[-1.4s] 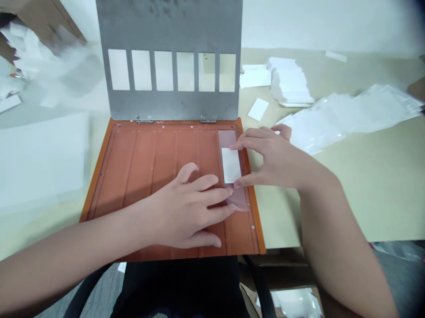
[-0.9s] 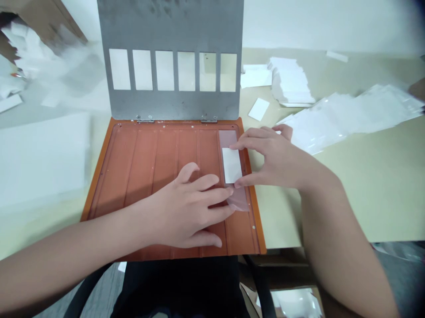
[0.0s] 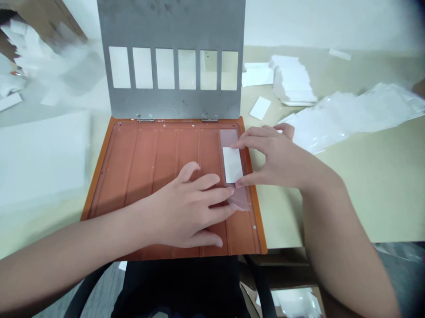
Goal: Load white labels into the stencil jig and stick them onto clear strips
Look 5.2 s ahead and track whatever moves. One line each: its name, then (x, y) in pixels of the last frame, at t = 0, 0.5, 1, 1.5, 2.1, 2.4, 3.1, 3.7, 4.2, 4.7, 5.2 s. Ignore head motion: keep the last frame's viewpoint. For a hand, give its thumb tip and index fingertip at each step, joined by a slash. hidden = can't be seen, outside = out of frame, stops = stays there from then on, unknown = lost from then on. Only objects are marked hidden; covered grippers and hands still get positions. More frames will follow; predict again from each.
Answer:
left hand: (222, 237)/(230, 209) (222, 238)/(230, 210) (222, 239)/(231, 210) (229, 226)/(232, 190) (227, 203)/(230, 174) (226, 199)/(231, 172) (233, 224)/(236, 184) stops
right hand: (232, 179)/(231, 153) (232, 178)/(231, 153) (231, 179)/(231, 153) (243, 148)/(240, 165) (234, 171)/(232, 156) (234, 170)/(231, 156) (237, 167)/(232, 154) (233, 167)/(231, 155) (234, 162)/(232, 155) stops

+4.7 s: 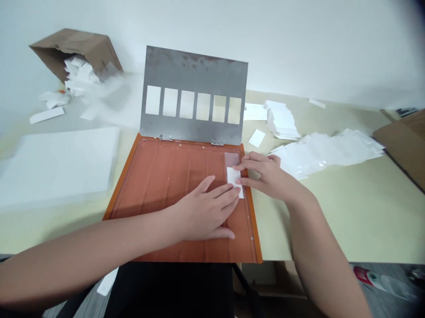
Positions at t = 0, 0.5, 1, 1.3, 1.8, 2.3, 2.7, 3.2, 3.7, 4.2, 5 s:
white label stuck on a clear strip: (234, 181) (235, 182) (235, 181) (235, 181) (235, 182) (235, 182) (235, 182) (235, 182) (235, 182) (233, 181) (263, 166)
left hand: (236, 237)/(237, 200) (236, 236)/(237, 200) (236, 236)/(238, 200) (236, 236)/(237, 201) (236, 238)/(237, 202) (238, 235)/(238, 198) (237, 237)/(237, 199) (238, 239)/(237, 197) (234, 249)/(236, 200) (232, 251)/(236, 199) (206, 179)/(212, 144)
right hand: (236, 178)/(235, 173) (237, 178)/(235, 173) (238, 167)/(232, 162) (239, 168)/(236, 168) (237, 178)/(237, 184) (238, 179)/(237, 187) (238, 178)/(238, 188) (240, 177)/(239, 189) (241, 181)/(244, 191) (231, 173)/(236, 173) (273, 156)/(268, 154)

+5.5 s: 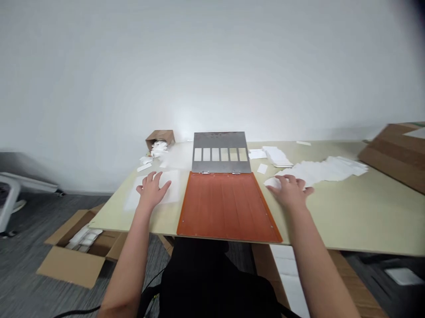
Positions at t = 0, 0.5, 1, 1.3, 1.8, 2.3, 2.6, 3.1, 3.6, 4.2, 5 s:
white label stuck on a clear strip: (273, 183) (282, 178) (280, 181) hidden hidden hidden hidden hidden hidden hidden hidden
clear plastic backing sheet: (153, 190) (153, 190) (153, 191) (163, 191) (177, 175) (183, 183) (188, 182) (199, 188) (202, 189) (210, 188) (222, 189)
clear adhesive strip: hidden hidden hidden hidden hidden hidden hidden hidden (215, 184) (225, 190) (245, 193)
left hand: (167, 181)/(161, 174) (165, 195)/(155, 188) (159, 206)/(151, 199) (162, 199)/(157, 192) (187, 199)/(192, 189) (198, 201)/(198, 199) (206, 201)/(204, 197) (218, 200)/(216, 198) (216, 200)/(216, 195) (226, 210)/(214, 187) (236, 208)/(218, 186)
right hand: (269, 184)/(273, 178) (281, 179)/(283, 177) (280, 179)/(280, 179) (263, 177)/(257, 181) (190, 200)/(189, 187) (206, 208)/(205, 207) (211, 207)/(209, 206) (226, 207)/(219, 206) (229, 201)/(225, 206) (239, 200)/(234, 204) (261, 211)/(257, 214)

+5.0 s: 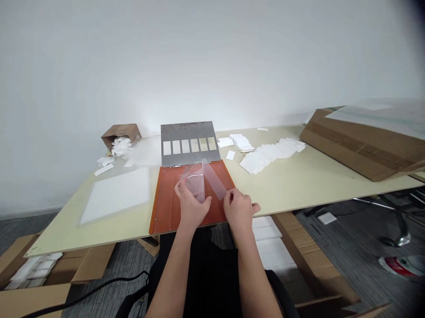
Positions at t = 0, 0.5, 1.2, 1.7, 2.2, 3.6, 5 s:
clear plastic backing sheet: (193, 180) (187, 179) (189, 178) (188, 177) (184, 178) (189, 184) (195, 183)
clear adhesive strip: (215, 181) (222, 189) (223, 182) stops
left hand: (209, 197)/(189, 178) (208, 193)/(193, 177) (196, 191)/(187, 182) (195, 193)/(188, 183) (189, 195)/(182, 182) (202, 202)/(180, 181) (198, 192)/(207, 178)
right hand: (231, 194)/(228, 198) (240, 204)/(237, 199) (222, 197)/(224, 193) (211, 198)/(212, 190) (197, 198)/(197, 196) (215, 197)/(214, 201) (221, 204)/(219, 205)

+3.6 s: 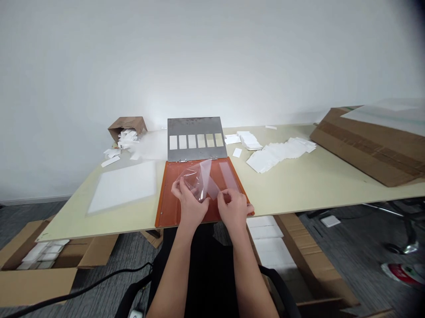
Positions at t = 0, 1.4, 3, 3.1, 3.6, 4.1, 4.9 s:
clear plastic backing sheet: (195, 179) (202, 179) (188, 174) (188, 174) (186, 173) stops
clear adhesive strip: (211, 183) (217, 185) (220, 183) (220, 183) (219, 180) stops
left hand: (208, 198)/(186, 176) (204, 188)/(214, 174) (200, 187)/(181, 165) (200, 189)/(180, 165) (200, 195)/(179, 167) (205, 197)/(184, 172) (206, 195)/(184, 171)
right hand: (222, 194)/(219, 197) (227, 201)/(225, 202) (224, 199)/(224, 197) (224, 199)/(224, 196) (220, 197)/(222, 194) (200, 196)/(202, 193) (204, 193)/(202, 195)

